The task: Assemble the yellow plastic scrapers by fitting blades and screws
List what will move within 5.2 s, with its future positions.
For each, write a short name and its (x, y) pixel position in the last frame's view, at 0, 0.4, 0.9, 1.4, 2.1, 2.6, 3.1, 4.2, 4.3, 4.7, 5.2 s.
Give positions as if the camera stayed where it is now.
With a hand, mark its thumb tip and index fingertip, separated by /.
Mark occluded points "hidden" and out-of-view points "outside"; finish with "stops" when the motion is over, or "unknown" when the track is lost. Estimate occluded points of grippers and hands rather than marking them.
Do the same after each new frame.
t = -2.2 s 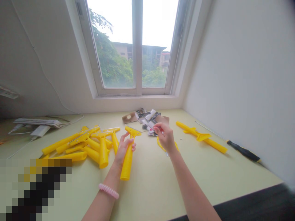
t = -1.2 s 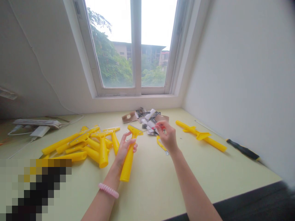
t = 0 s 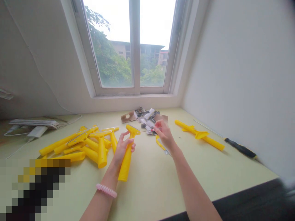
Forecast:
yellow plastic scraper: (127, 157) (127, 157) (124, 155) (123, 155) (123, 156) (123, 156) (124, 156) (125, 156) (126, 156) (128, 158) (133, 161)
small screwdriver: (153, 128) (152, 130) (148, 132) (145, 134) (145, 135) (147, 134) (147, 134) (163, 125) (174, 123) (180, 133) (168, 132)
left hand: (134, 139)/(130, 132) (135, 139)/(131, 132) (132, 138)/(128, 131) (131, 138)/(127, 132) (131, 139)/(127, 132) (132, 139)/(129, 133) (133, 139)/(129, 133) (134, 138)/(130, 133) (135, 139)/(131, 133) (139, 141)/(136, 135) (145, 145)/(142, 138)
right hand: (156, 128)/(155, 127) (154, 129)/(155, 127) (150, 132)/(151, 130) (147, 133)/(148, 131) (147, 133)/(148, 134) (148, 132)/(150, 136) (148, 133)/(151, 135) (165, 126)/(165, 126) (172, 128)/(172, 128) (181, 138)/(179, 137) (168, 132)/(168, 133)

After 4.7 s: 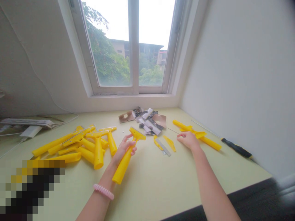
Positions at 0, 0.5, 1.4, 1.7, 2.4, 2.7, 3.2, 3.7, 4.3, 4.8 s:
yellow plastic scraper: (125, 159) (130, 162) (133, 165) (133, 163) (130, 159) (130, 159) (131, 162) stops
small screwdriver: (177, 133) (166, 132) (151, 138) (148, 135) (152, 133) (152, 133) (154, 133) stops
left hand: (136, 141)/(133, 135) (142, 145)/(140, 138) (145, 151)/(144, 142) (143, 147)/(142, 140) (138, 143)/(135, 137) stops
right hand: (178, 138)/(177, 137) (166, 132)/(166, 133) (147, 139)/(149, 140) (146, 138)/(147, 134) (155, 132)/(155, 133) (155, 132)/(154, 134) (158, 132)/(161, 133) (159, 132)/(159, 132) (157, 133)/(160, 136) (158, 132)/(157, 132)

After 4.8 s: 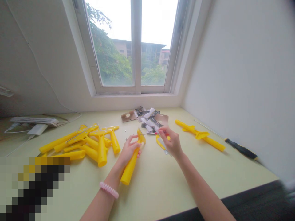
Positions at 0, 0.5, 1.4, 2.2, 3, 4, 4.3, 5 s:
right hand: (161, 132)/(159, 132) (161, 133)/(159, 133) (160, 133)/(160, 132) (158, 136)/(159, 136) (158, 135)/(160, 134) (159, 134)/(162, 138) (159, 135)/(160, 135) (158, 135)/(159, 137)

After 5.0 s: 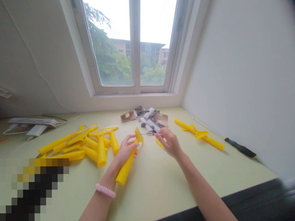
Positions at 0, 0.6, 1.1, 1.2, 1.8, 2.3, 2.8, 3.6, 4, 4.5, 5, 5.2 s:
yellow plastic scraper: (128, 160) (128, 160) (129, 160) (129, 160) (129, 160) (129, 160) (131, 161) (126, 150) (108, 149) (92, 148) (88, 151) (88, 152)
small screwdriver: (153, 134) (154, 134) (154, 135) (154, 135) (154, 135) (154, 135) (156, 135) (153, 141) (152, 141) (154, 143) stops
yellow plastic scraper body: (189, 128) (189, 128) (189, 128) (189, 128) (189, 128) (189, 128) (189, 128) (189, 128) (189, 128) (188, 127) (182, 130) (180, 129)
left hand: (139, 143)/(137, 138) (140, 143)/(137, 137) (141, 143)/(137, 137) (141, 143)/(137, 137) (140, 143)/(136, 137) (140, 142)/(136, 136) (141, 143)/(137, 137) (128, 132)/(122, 126) unknown
right hand: (157, 135)/(159, 137) (157, 134)/(158, 136) (156, 135)/(158, 141) (156, 135)/(159, 142) (157, 135)/(156, 140) (156, 136)/(156, 138) (157, 134)/(158, 137) (154, 140)/(152, 139) (154, 138)/(153, 137) (191, 133)/(194, 127) (191, 132)/(189, 130) (184, 132)/(184, 132)

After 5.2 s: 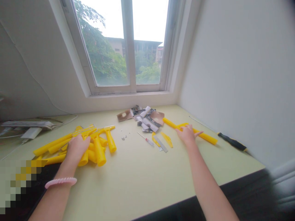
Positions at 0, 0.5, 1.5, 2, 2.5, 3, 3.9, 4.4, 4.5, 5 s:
yellow plastic scraper body: (175, 126) (160, 121) (132, 150) (133, 150) (136, 153) (137, 157) (134, 163) (133, 167) stops
flat metal blade: (161, 144) (161, 144) (161, 144) (156, 135) (155, 133) (152, 129) (138, 133) (137, 135) stops
left hand: (89, 136)/(85, 139) (122, 125)/(124, 121) (137, 137)/(136, 133) (139, 139)/(138, 135) (143, 141)/(143, 138) (144, 142)/(144, 140) (142, 138)/(142, 135) (137, 136)/(140, 138) (137, 136)/(140, 138) (137, 136)/(138, 140)
right hand: (179, 129)/(180, 129) (168, 124)/(165, 120) (158, 141)/(160, 141) (157, 138)/(158, 139) (155, 133)/(154, 132) (157, 129)/(158, 124) (145, 135)/(147, 137) (145, 137)/(147, 139) stops

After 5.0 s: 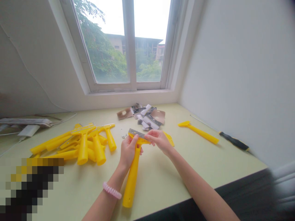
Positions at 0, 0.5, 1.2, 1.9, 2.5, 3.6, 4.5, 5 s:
yellow plastic scraper body: (134, 169) (133, 169) (137, 169) (137, 169) (137, 172) (136, 176) (136, 176) (135, 172)
flat metal blade: (138, 134) (137, 133) (155, 139) (148, 138) (147, 140) (148, 143) (149, 143) (141, 137)
left hand: (138, 134)/(139, 139) (137, 134)/(138, 139) (149, 146)/(150, 144) (149, 145)/(149, 143) (147, 140)/(148, 143) (148, 142)/(148, 147) (149, 142)/(149, 148) (143, 137)/(143, 142)
right hand: (146, 136)/(147, 138) (145, 137)/(145, 138) (152, 131)/(149, 132) (147, 137)/(144, 135) (146, 139)/(145, 140) (144, 138)/(146, 142) (145, 139)/(147, 142) (148, 139)/(149, 143)

